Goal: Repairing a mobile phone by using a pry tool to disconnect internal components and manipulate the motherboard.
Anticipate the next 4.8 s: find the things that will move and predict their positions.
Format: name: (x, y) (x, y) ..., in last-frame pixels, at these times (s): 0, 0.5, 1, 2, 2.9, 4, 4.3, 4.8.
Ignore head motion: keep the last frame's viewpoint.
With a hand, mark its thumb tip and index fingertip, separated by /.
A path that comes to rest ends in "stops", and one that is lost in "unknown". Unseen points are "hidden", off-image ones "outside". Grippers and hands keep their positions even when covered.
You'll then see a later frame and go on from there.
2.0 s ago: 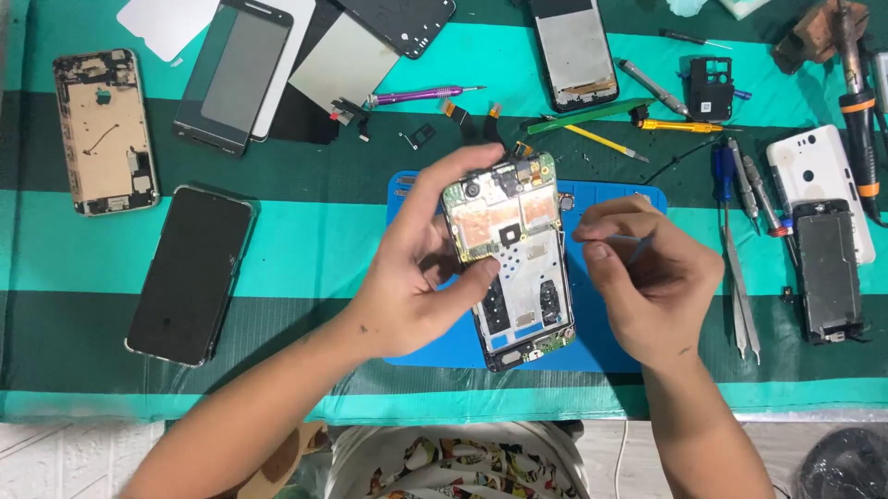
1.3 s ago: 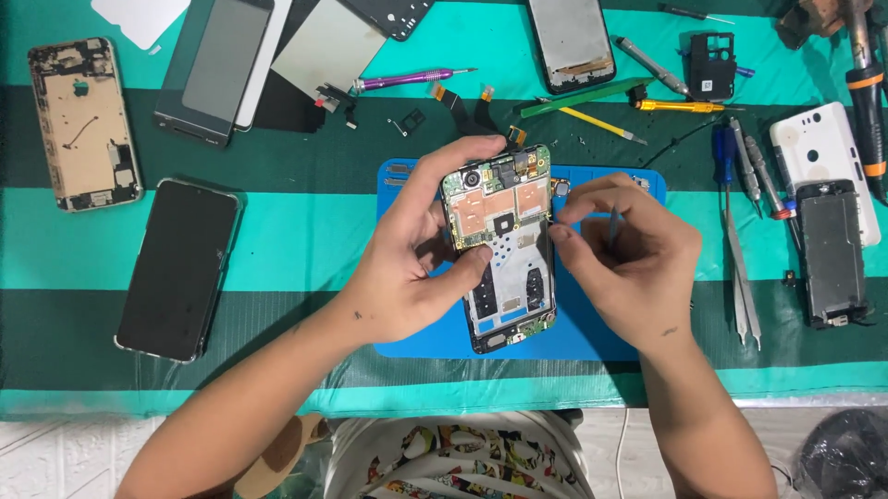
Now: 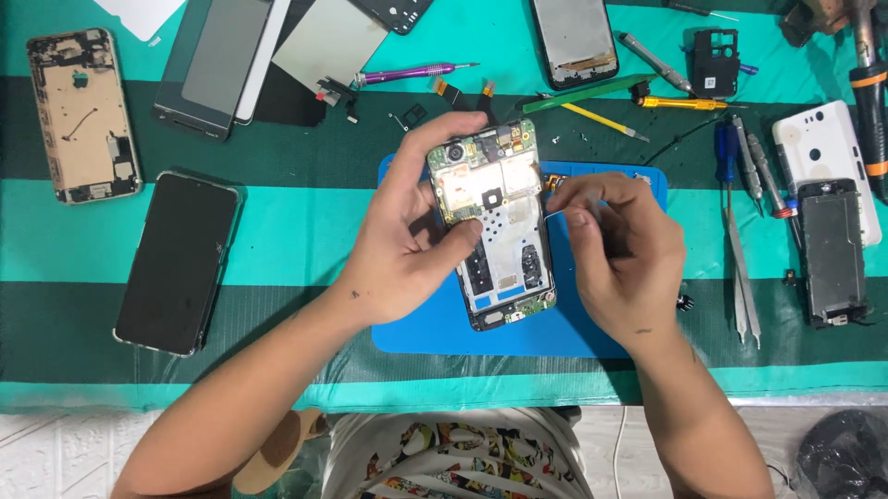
opened phone with exposed motherboard: (494, 225) (494, 225) (494, 223) (457, 174) (458, 175) (461, 182) (465, 192) (465, 196)
metal pry tool: (595, 212) (610, 220) (614, 221) (658, 224) (601, 231) (605, 235) (614, 236) (632, 236)
thin white antenna cable: (547, 229) (543, 232) (546, 233) (568, 244) (521, 193) (546, 217) (561, 212) (580, 238)
left hand: (486, 220)/(475, 126) (483, 221)/(472, 123) (484, 215)/(469, 122) (445, 166)/(411, 81) (447, 174)/(397, 78) (443, 163)/(401, 74) (448, 162)/(406, 74) (450, 170)/(418, 79)
right hand: (577, 207)/(576, 205) (552, 217)/(568, 193) (561, 222)/(572, 202) (599, 233)/(613, 215) (527, 230)/(544, 238) (547, 217)/(555, 226) (549, 232)/(561, 225) (560, 243)/(567, 237)

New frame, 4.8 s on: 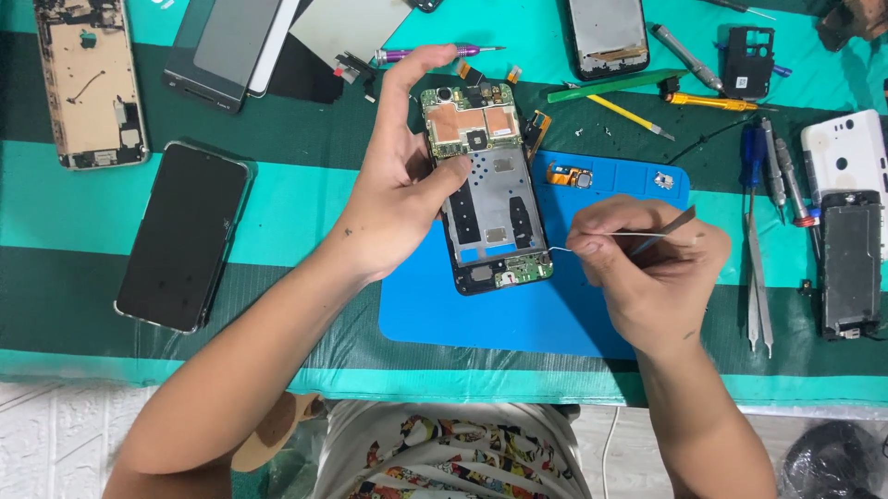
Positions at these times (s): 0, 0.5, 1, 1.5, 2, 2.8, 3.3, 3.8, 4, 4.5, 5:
opened phone with exposed motherboard: (486, 184) (477, 162) (497, 168) (505, 132) (503, 134) (492, 119) (496, 122) (506, 152) (511, 162) (511, 177) (503, 174)
metal pry tool: (658, 236) (748, 186) (714, 190) (792, 203) (736, 210) (660, 205) (728, 269) (723, 300) (721, 299) (716, 304) (709, 290)
thin white antenna cable: (610, 234) (700, 150) (705, 139) stops
left hand: (472, 156)/(447, 57) (457, 141)/(411, 52) (475, 186)/(464, 101) (523, 280)/(487, 94) (521, 283)/(483, 123) (521, 262)/(465, 86) (508, 277)/(476, 84) (499, 269)/(510, 107) (497, 268)/(520, 118) (496, 270)/(512, 120) (490, 279)/(477, 97)
right hand: (582, 238)/(589, 232) (708, 179)/(711, 178) (720, 221)/(703, 141) (747, 224)/(705, 206) (622, 251)/(627, 243) (609, 238)/(604, 224) (654, 272)/(660, 269) (663, 310)/(668, 289) (658, 309)/(666, 288) (655, 312)/(663, 292) (647, 305)/(653, 278)

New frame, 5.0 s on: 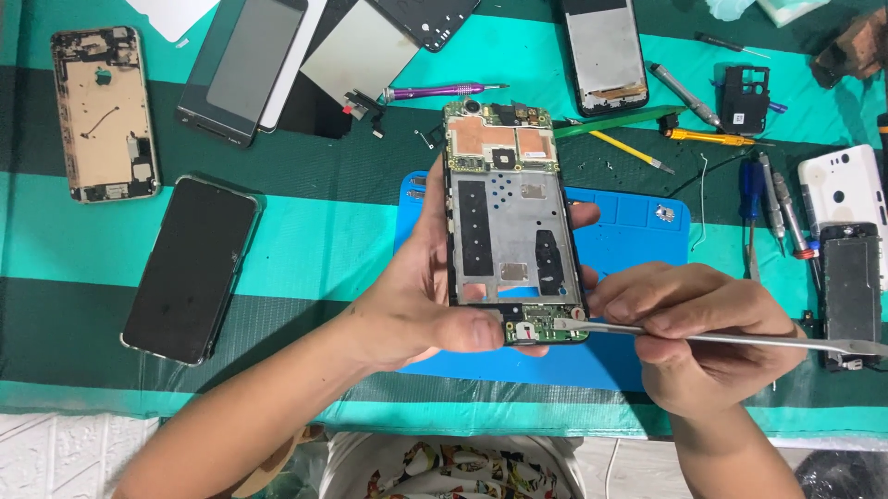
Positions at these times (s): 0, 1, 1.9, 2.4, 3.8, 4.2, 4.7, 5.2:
opened phone with exposed motherboard: (511, 222) (467, 222) (459, 219) (461, 220) (468, 196) stops
metal pry tool: (715, 337) (678, 381) (651, 412) (650, 411) (649, 414) (648, 411) stops
left hand: (499, 330)/(484, 143) (481, 410)/(474, 177) (484, 423)/(467, 181) (489, 432)/(472, 180) (516, 359)/(502, 169) (507, 356)/(490, 169) (511, 360)/(508, 175) (503, 345)/(510, 172)
right hand: (653, 351)/(659, 321) (613, 376)/(648, 362) (588, 416)/(623, 396) (597, 419)/(620, 390) (579, 396)/(610, 388) (578, 389)/(608, 386) (587, 386)/(622, 395) (584, 384)/(614, 384)

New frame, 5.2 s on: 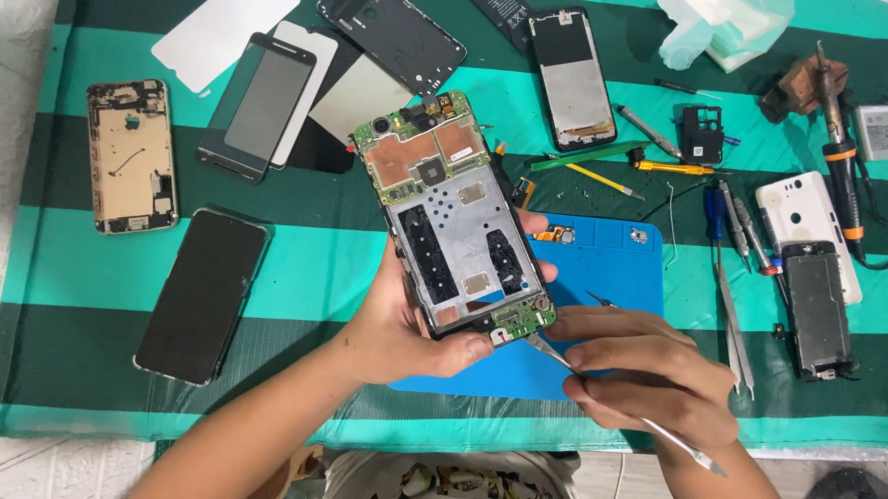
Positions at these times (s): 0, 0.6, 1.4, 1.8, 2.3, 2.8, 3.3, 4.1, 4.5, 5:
opened phone with exposed motherboard: (452, 216) (454, 220) (449, 224) (438, 220) (445, 238) (445, 241) (396, 229) (468, 241) stops
metal pry tool: (624, 403) (608, 404) (622, 404) (615, 394) (608, 385) (613, 362) (647, 353) (656, 326) (651, 325) (648, 316)
left hand: (488, 345)/(490, 199) (481, 326)/(498, 205) (477, 330)/(503, 213) (484, 327)/(502, 214) (471, 335)/(509, 234) (483, 325)/(512, 237) (493, 321)/(505, 241) (512, 325)/(546, 275) (513, 321)/(543, 278) (513, 314)/(540, 271)
right hand: (565, 386)/(591, 384) (552, 388)/(567, 353) (574, 401)/(570, 368) (574, 383)/(586, 347) (557, 373)/(568, 363) (578, 365)/(576, 358) (616, 367)/(600, 330) (592, 354)/(588, 340) (589, 353)/(580, 341) (589, 341)/(579, 333)

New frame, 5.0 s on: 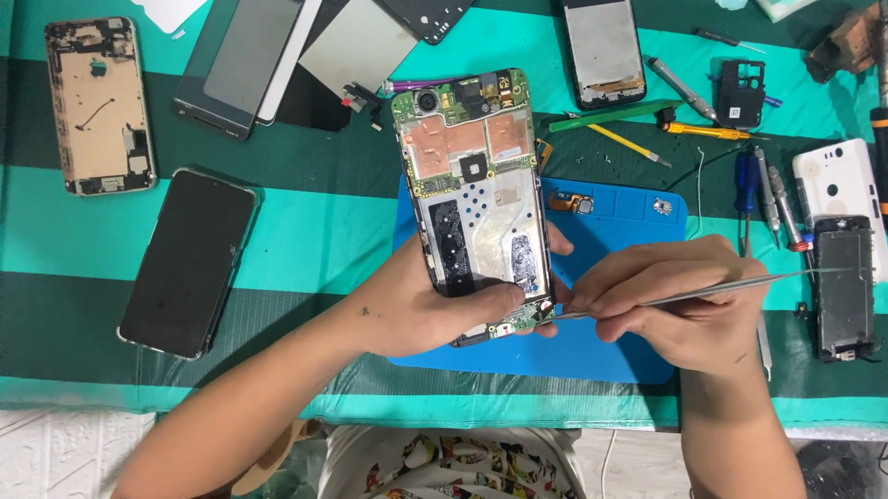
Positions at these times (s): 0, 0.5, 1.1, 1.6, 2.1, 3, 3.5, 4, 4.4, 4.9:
opened phone with exposed motherboard: (476, 204) (479, 205) (489, 208) (496, 205) (487, 199) (447, 184) (448, 192) (441, 184) (443, 200) (437, 187)
metal pry tool: (680, 297) (681, 295) (673, 282) (645, 289) (656, 318) (738, 298) (714, 255) (714, 302) (701, 238) (723, 263)
left hand: (531, 294)/(561, 245) (531, 295)/(559, 246) (533, 276)/(555, 236) (528, 260)/(545, 224) (523, 245)/(541, 212) (519, 254)/(549, 194) (518, 263)/(556, 208) (518, 254)/(548, 190) (524, 276)/(551, 223) (518, 252)/(539, 187)
right hand: (612, 323)/(599, 313) (608, 324)/(596, 315) (586, 318)/(582, 312) (571, 317)/(570, 311) (584, 320)/(566, 323) (638, 293)/(635, 286) (637, 276)/(629, 267) (623, 279)/(622, 283) (639, 264)/(628, 256) (633, 262)/(625, 261)

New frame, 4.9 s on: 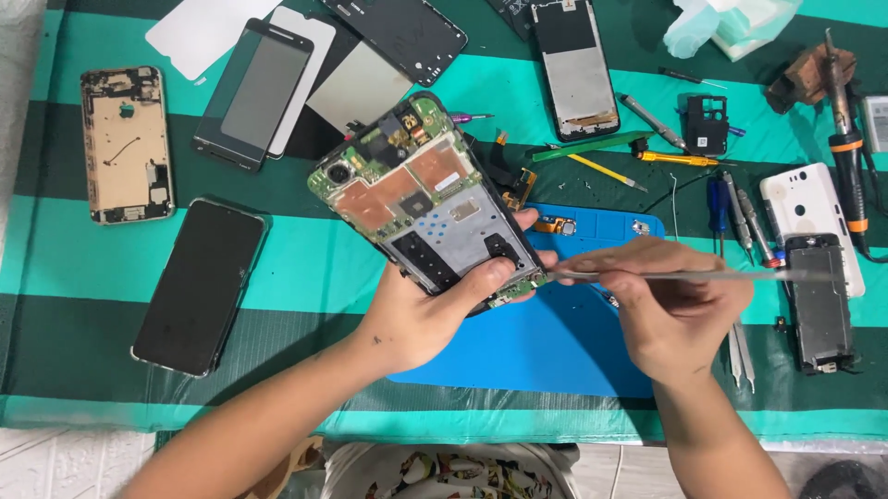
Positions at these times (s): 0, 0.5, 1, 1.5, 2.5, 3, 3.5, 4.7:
opened phone with exposed motherboard: (430, 211) (430, 196) (437, 201) (457, 218) (487, 233) (491, 234) (492, 235) (572, 278)
metal pry tool: (687, 274) (658, 273) (655, 247) (712, 256) (539, 365) (561, 360) (579, 336) (684, 375)
left hand: (504, 268)/(522, 210) (499, 248)/(510, 190) (499, 263)/(534, 208) (479, 253)/(529, 204) (478, 307)/(498, 290) (481, 267)/(526, 247) (503, 289)/(479, 179) (486, 408)/(556, 264)
right hand: (608, 275)/(602, 275) (592, 258)/(580, 256) (619, 258)/(603, 265) (678, 260)/(626, 280) (508, 343)/(503, 314) (503, 357)/(506, 310) (527, 348)/(523, 317) (612, 374)/(586, 363)

